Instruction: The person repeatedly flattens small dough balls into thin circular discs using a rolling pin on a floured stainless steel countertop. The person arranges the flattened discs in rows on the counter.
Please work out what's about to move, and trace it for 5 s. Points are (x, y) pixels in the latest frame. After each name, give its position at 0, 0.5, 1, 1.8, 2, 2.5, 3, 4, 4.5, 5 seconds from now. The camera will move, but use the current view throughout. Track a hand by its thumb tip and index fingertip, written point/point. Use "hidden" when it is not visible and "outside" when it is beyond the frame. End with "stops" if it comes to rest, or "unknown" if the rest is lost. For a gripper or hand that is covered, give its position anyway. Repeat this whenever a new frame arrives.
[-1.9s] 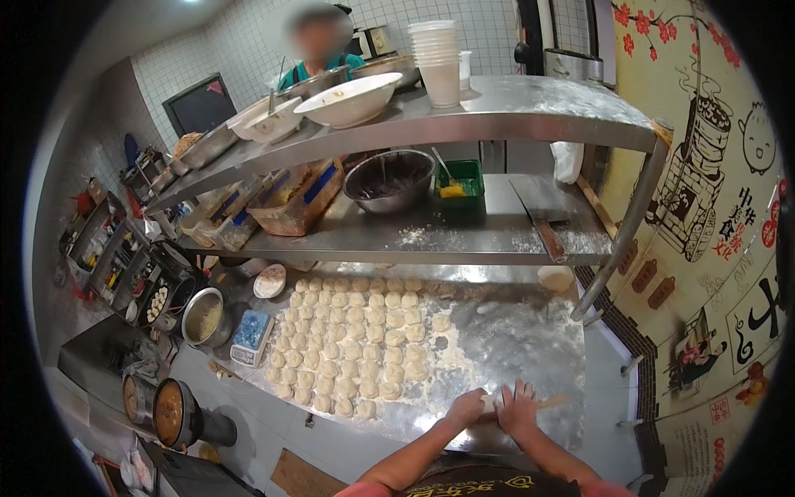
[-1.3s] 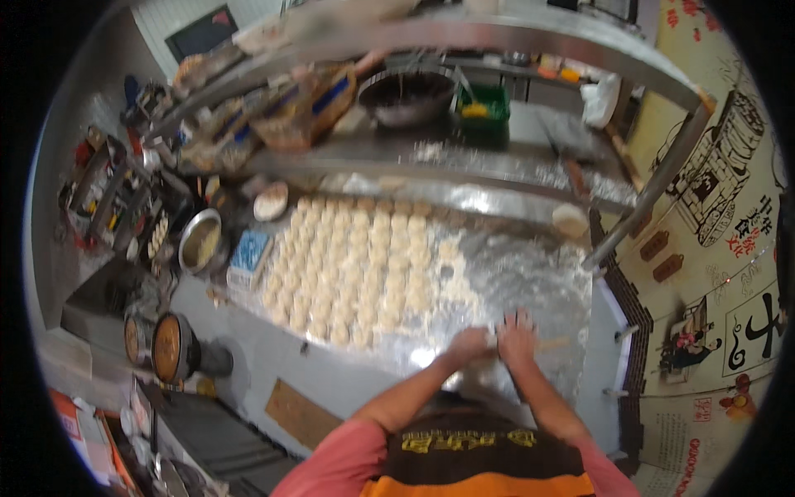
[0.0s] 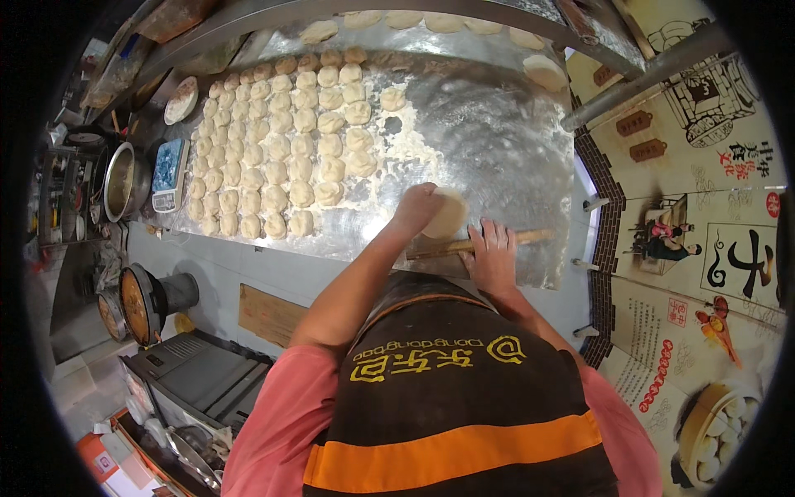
wooden rolling pin: (482, 244) (482, 237) (478, 234) (524, 238) (526, 236) (530, 238) (536, 237) (535, 228) stops
piece of pale dough: (443, 214) (442, 213) (438, 215) (484, 134) (517, 80) (522, 82) (542, 74) stops
piece of pale dough: (361, 164) (361, 164) (361, 164) (361, 164) (361, 164) (361, 164) (361, 164) (384, 171) hidden hidden
left hand: (440, 202)/(438, 203) (437, 198)/(436, 200) (428, 198)/(427, 193) (472, 137)/(466, 127) (505, 75)/(500, 66) (501, 65)/(491, 57) (487, 112)/(481, 102) (384, 182)/(369, 167) (408, 155)/(397, 153) (398, 207)/(391, 195)
right hand: (464, 243)/(472, 220) (464, 240)/(472, 213) (460, 238)/(468, 214) (510, 248)/(518, 227) (514, 245)/(526, 225) (518, 245)/(532, 225) (528, 243)/(539, 224) (526, 236)/(536, 217) stops

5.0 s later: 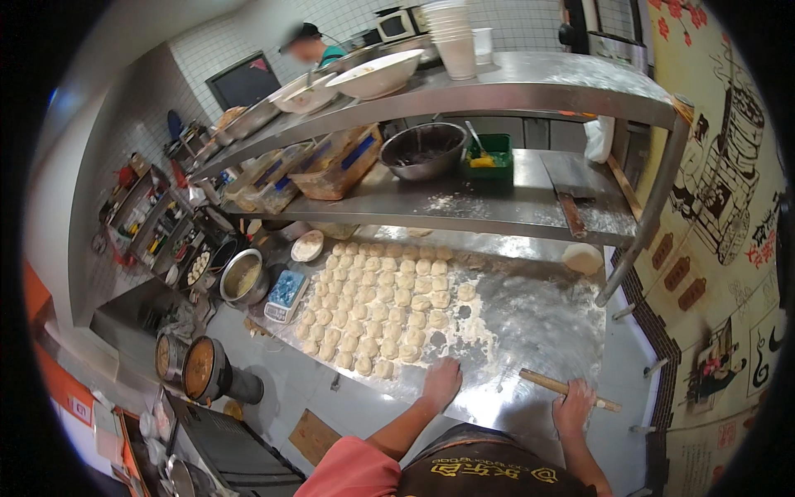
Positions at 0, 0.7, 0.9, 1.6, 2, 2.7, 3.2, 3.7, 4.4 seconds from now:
wooden rolling pin: (570, 391) (547, 394) (529, 397) (511, 406) (510, 391) (510, 398) (507, 402) (506, 398) (514, 374)
left hand: (461, 374)/(458, 365) (474, 362)/(467, 352) (465, 372)/(461, 364) (488, 378)/(485, 375) (490, 376)/(488, 373) (489, 378)/(485, 372) (483, 371)/(483, 367) (475, 367)/(482, 365) (478, 363)/(475, 365)
right hand: (561, 400)/(572, 383) (542, 403)/(545, 386) (520, 407)/(520, 391) (499, 404)/(506, 389) (498, 388)/(506, 373) (497, 391)/(507, 376) (492, 399)/(503, 382) (492, 393)/(506, 375) (500, 354)/(511, 339)

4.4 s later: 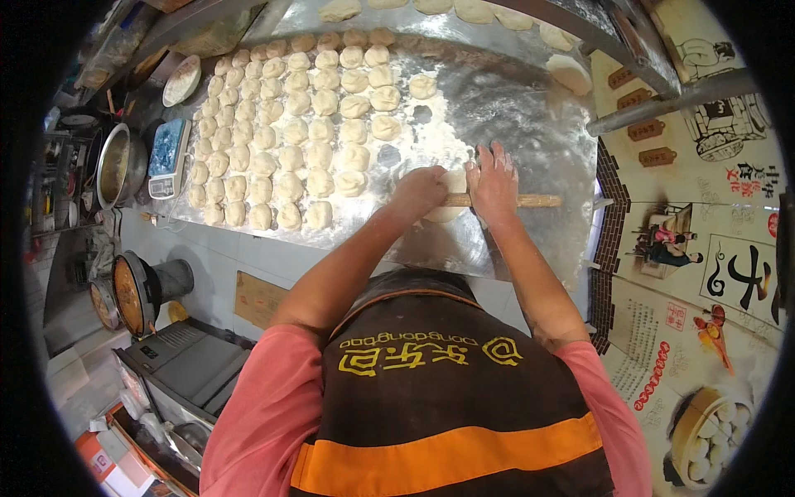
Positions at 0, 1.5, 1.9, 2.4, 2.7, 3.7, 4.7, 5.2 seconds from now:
wooden rolling pin: (489, 200) (529, 223) (528, 222) (535, 214) (533, 226) (532, 223) (534, 227) (497, 223)
piece of pale dough: (447, 199) (567, 78) stops
left hand: (442, 186)/(436, 187) (540, 60)/(536, 50) (524, 66)/(515, 55) (387, 135)/(380, 123) (399, 148)/(398, 134) (423, 154)/(422, 141) (434, 174)/(432, 145) (427, 171)/(421, 155)
right hand: (470, 174)/(482, 153) (513, 230)/(527, 210) (513, 230)/(525, 211) (526, 223)/(535, 202) (525, 234)/(535, 214) (524, 232)/(536, 213) (525, 234)/(536, 215) (486, 234)/(492, 212)

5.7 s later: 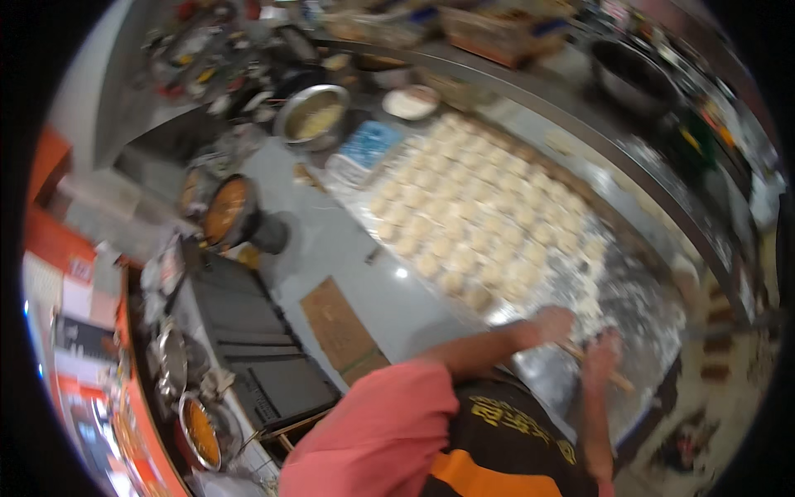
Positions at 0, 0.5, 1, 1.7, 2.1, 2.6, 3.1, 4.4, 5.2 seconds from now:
wooden rolling pin: (595, 364) (592, 360) (594, 356) (579, 367) (593, 355) (593, 356) (594, 356) (601, 390) (611, 392)
piece of pale dough: hidden (578, 330) (580, 329) (569, 337) (575, 335) (572, 337) (572, 336) (664, 271) (684, 277)
left hand: (563, 334)/(564, 323) (573, 332)/(572, 324) (573, 330)/(574, 325) (571, 330)/(571, 324) (574, 331)/(572, 328) (575, 330)/(575, 323) (572, 328)/(572, 325) (664, 262)/(663, 252) (644, 282)/(642, 268)
right hand: (592, 346)/(602, 335) (588, 333)/(603, 323) (592, 328)/(607, 318) (572, 354)/(587, 342) (591, 329)/(606, 318) (588, 331)/(604, 320) (589, 331)/(603, 320) (590, 395)/(611, 385) (605, 397)/(622, 388)

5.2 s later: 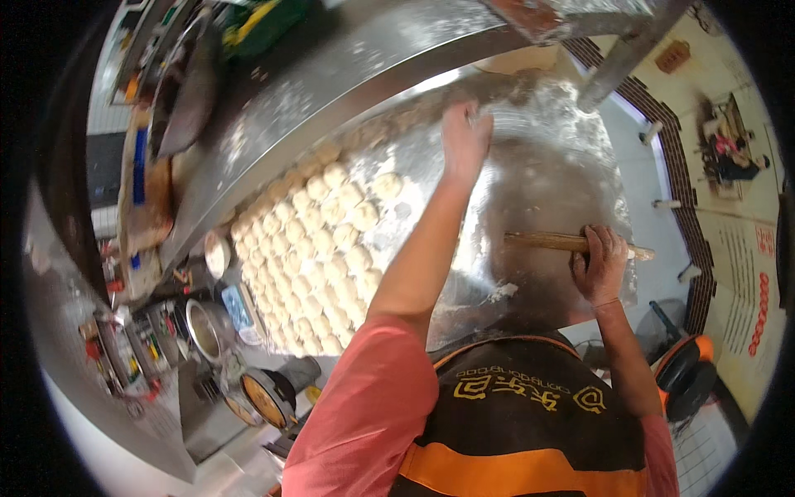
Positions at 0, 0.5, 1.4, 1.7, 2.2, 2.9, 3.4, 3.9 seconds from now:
wooden rolling pin: (580, 245) (577, 235) (574, 236) (576, 234) (576, 233) (563, 271) (519, 282) (517, 279)
piece of pale dough: (364, 215) (361, 210) (444, 228) (431, 240) hidden hidden (459, 261) (481, 261)
left hand: (481, 116)/(465, 106) (381, 212)/(366, 207) (446, 244)/(427, 226) (441, 250)/(422, 237) (471, 245)/(468, 239) (468, 260)/(442, 237) (456, 262)/(448, 251) (475, 254)/(469, 242)
right hand: (580, 254)/(587, 229) (577, 247)/(584, 222) (573, 245)/(582, 221) (573, 244)/(582, 221) (573, 246)/(581, 222) (563, 282)/(567, 260) (523, 290)/(517, 266) (508, 276)/(504, 252)

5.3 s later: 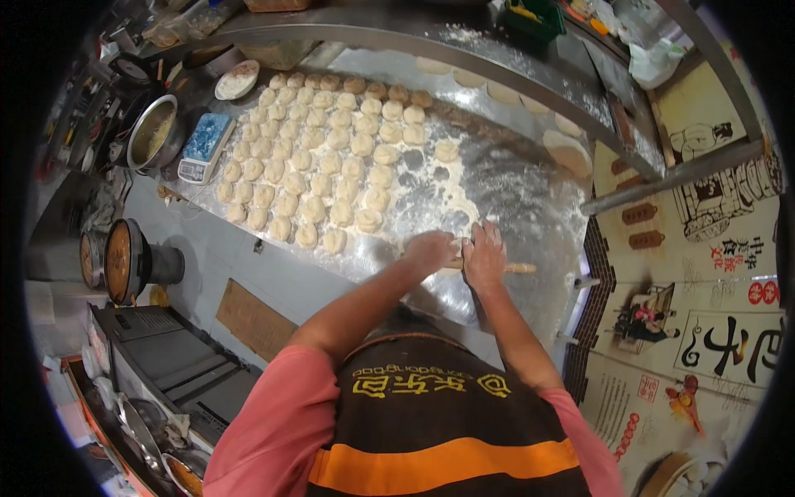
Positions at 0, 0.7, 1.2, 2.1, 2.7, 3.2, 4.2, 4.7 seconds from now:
wooden rolling pin: (478, 266) (470, 288) (472, 286) (482, 269) (504, 287) (513, 287) (518, 280) (518, 278)
piece of pale dough: (455, 252) (447, 257) (447, 260) (454, 253) (515, 163) (533, 157) (561, 148) (561, 148)
piece of pale dough: (446, 152) (446, 152) (446, 152) (446, 152) hidden hidden (434, 164) (441, 197)
left hand: (450, 254)/(445, 247) (444, 245)/(444, 242) (449, 246)/(445, 244) (442, 259)/(438, 248) (510, 157)/(510, 153) (519, 129)/(516, 126) (438, 160)/(439, 145) (433, 206)/(429, 187)
right hand: (462, 248)/(475, 230) (457, 289)/(471, 267) (457, 285)/(471, 264) (458, 263)/(470, 244) (495, 298)/(511, 280) (501, 298)/(520, 281) (513, 290)/(530, 276) (514, 287)/(530, 273)

